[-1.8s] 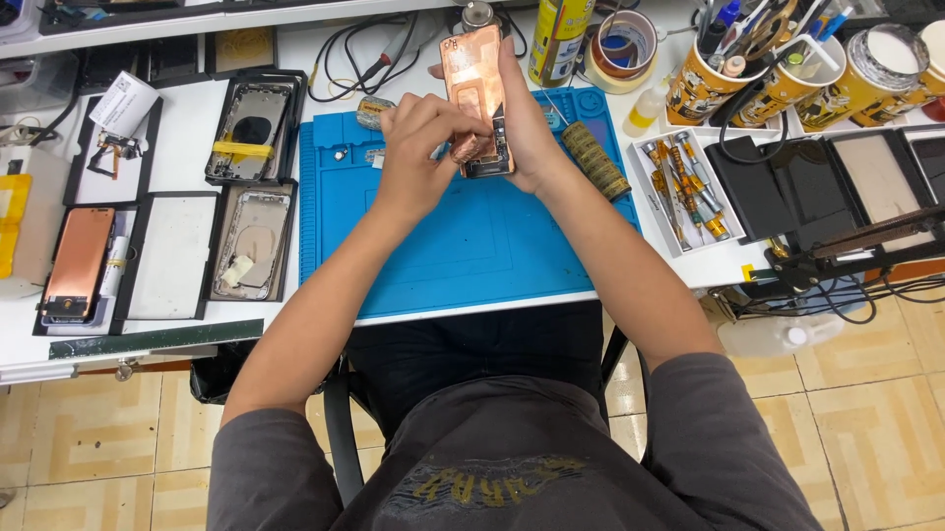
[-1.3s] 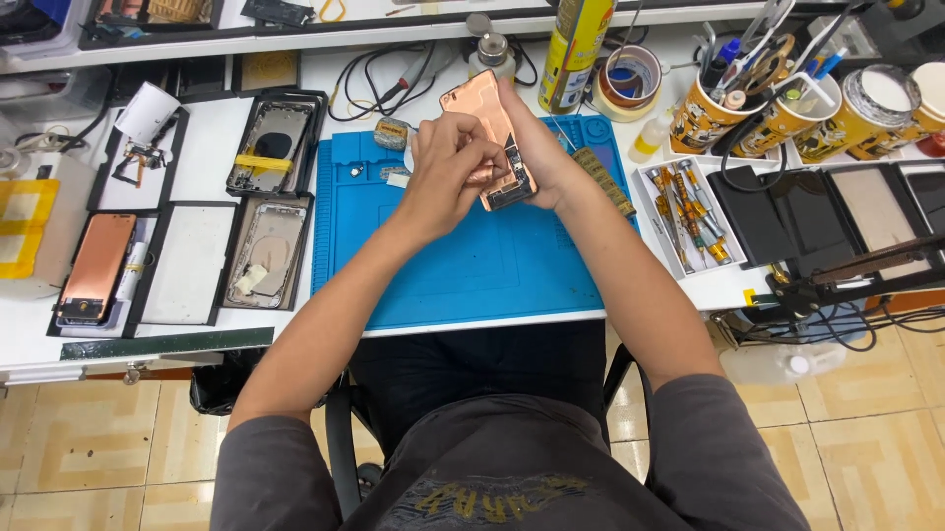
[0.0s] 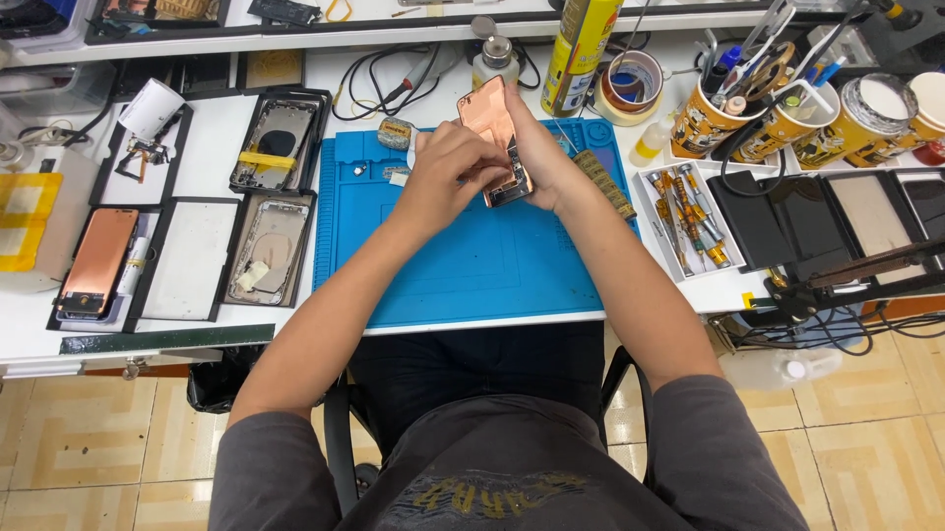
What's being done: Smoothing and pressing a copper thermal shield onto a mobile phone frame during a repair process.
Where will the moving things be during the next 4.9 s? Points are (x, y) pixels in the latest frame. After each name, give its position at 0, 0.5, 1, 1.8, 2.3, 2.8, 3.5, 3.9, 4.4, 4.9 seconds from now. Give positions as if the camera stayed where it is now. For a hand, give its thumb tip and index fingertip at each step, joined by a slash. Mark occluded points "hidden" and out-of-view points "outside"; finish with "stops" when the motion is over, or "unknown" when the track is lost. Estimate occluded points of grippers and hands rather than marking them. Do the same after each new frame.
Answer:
copper-backed phone display panel: (495, 140) (493, 144) (494, 154) (494, 151) (495, 144) (509, 97) (523, 94) (510, 105) (512, 107) (500, 112)
copper foil thermal shield: hidden hidden hidden hidden hidden (484, 118) (483, 108) (486, 129) (494, 146) (484, 150)
left hand: (509, 172)/(505, 163) (501, 167)/(500, 171) (510, 175)/(507, 179) (512, 174)/(505, 174) (507, 171)/(508, 167) (488, 141)/(464, 111) (472, 126)/(463, 121) (479, 136)/(485, 105) (482, 141)/(483, 142) (475, 146)/(479, 123)
right hand: (506, 79)/(463, 119) (496, 83)/(471, 135) (488, 93)/(463, 137) (490, 91)/(457, 133) (497, 81)/(465, 127) (542, 65)/(489, 48) (569, 63)/(506, 40) (554, 61)/(480, 51) (557, 56)/(477, 54) (536, 76)/(468, 61)

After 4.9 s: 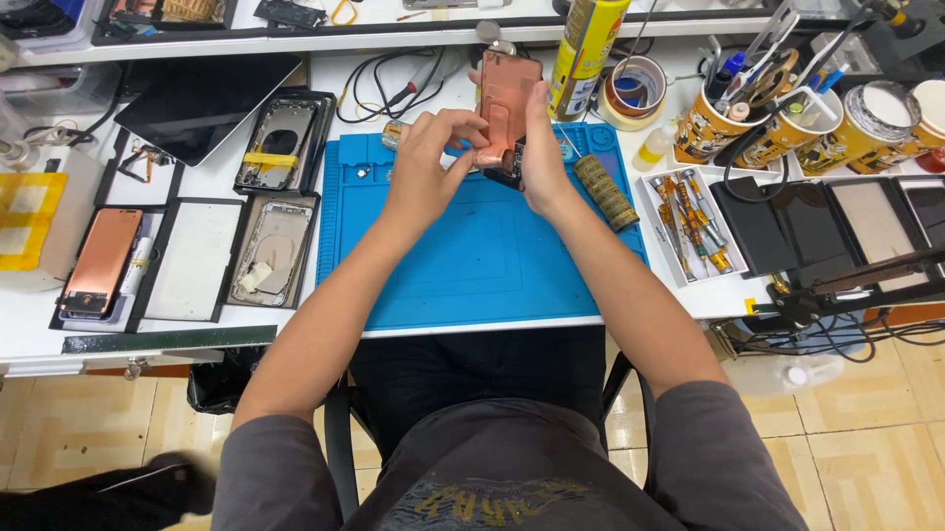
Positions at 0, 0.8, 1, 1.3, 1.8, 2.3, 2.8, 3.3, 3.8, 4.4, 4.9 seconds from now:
copper-backed phone display panel: (506, 118) (514, 122) (521, 117) (524, 117) (514, 124) (512, 121) (526, 113) (523, 116) (513, 116) (523, 113) (519, 126)
copper foil thermal shield: (490, 155) (493, 162) (499, 156) (502, 159) (495, 160) (493, 161) (504, 155) (504, 160) (494, 155) (505, 149) (508, 163)
left hand: (480, 151)/(485, 128) (492, 165)/(488, 135) (495, 155)/(500, 141) (496, 154)/(502, 144) (495, 158)/(496, 150) (499, 158)/(492, 150) (501, 155)/(500, 143) (488, 160)/(495, 143) (483, 162)/(474, 144) (497, 158)/(503, 139) (491, 155)/(499, 159)
right hand: (543, 83)/(475, 67) (547, 100)/(500, 77) (563, 93)/(495, 82) (572, 88)/(493, 87) (555, 102)/(485, 88) (544, 119)/(510, 81) (574, 102)/(495, 92) (572, 100)/(516, 61) (539, 120)/(499, 71) (563, 92)/(486, 99) (570, 86)/(493, 80)

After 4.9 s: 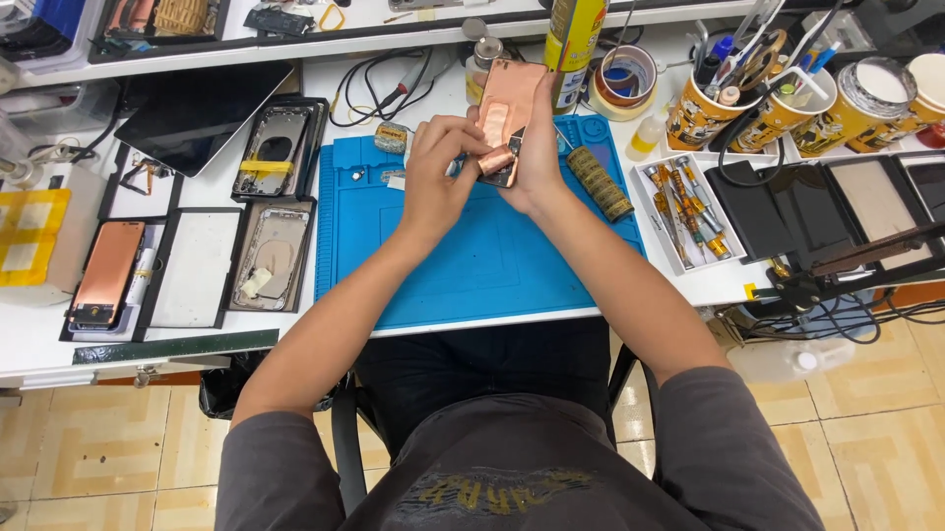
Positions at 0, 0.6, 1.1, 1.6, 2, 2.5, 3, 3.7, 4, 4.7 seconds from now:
copper-backed phone display panel: (506, 121) (515, 117) (540, 90) (495, 113) (471, 136) (448, 118) (455, 128) (476, 187) stops
copper foil thermal shield: (496, 158) (498, 162) (465, 157) (439, 146) (419, 138) (398, 129) (408, 130) (426, 128) (444, 158) (436, 121)
left hand: (478, 150)/(487, 154) (479, 160)/(495, 156) (484, 148)/(468, 144) (433, 105)/(439, 125) (462, 132)/(447, 133) (431, 111)/(424, 127) (438, 115)/(434, 133) (403, 94)/(412, 128) (442, 112)/(432, 151) (445, 119)/(445, 116)
right hand: (554, 78)/(479, 77) (563, 68)/(481, 71) (597, 52)/(512, 34) (546, 69)/(453, 68) (500, 82)/(448, 92) (448, 128)/(449, 103) (454, 123)/(448, 103) (462, 130)/(470, 125) (449, 134)/(450, 133) (466, 111)/(462, 89)

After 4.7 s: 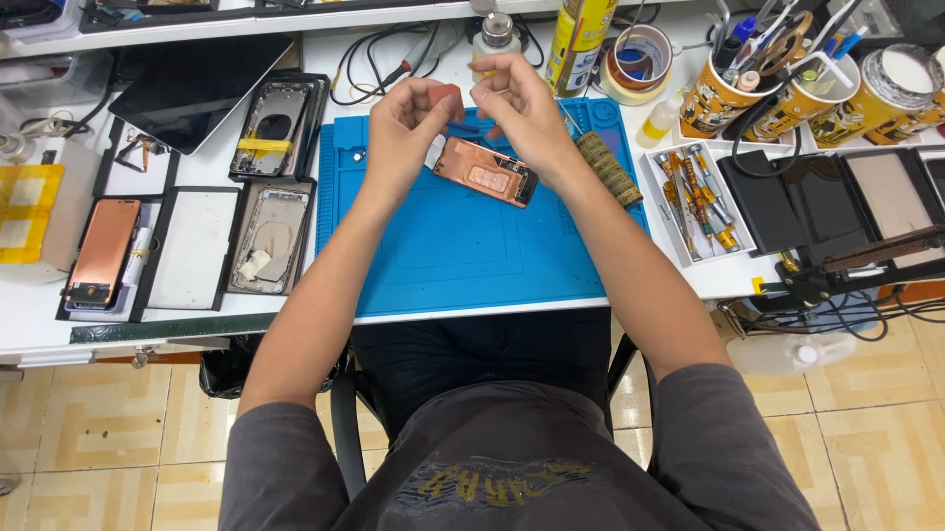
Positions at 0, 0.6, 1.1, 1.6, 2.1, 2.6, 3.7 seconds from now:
copper foil thermal shield: (444, 100) (458, 118) (462, 119) (458, 116) (464, 93) (461, 93) (458, 100)
left hand: (454, 99)/(454, 95) (463, 108)/(456, 104) (459, 102)/(456, 108) (459, 103)/(455, 112) (447, 96)/(443, 96) (440, 99)/(442, 101) (431, 85)/(447, 71)
right hand: (477, 90)/(472, 67) (467, 104)/(472, 107) (468, 105)/(468, 114) (465, 106)/(466, 109) (483, 90)/(479, 84) (491, 80)/(478, 76) (462, 112)/(466, 111)

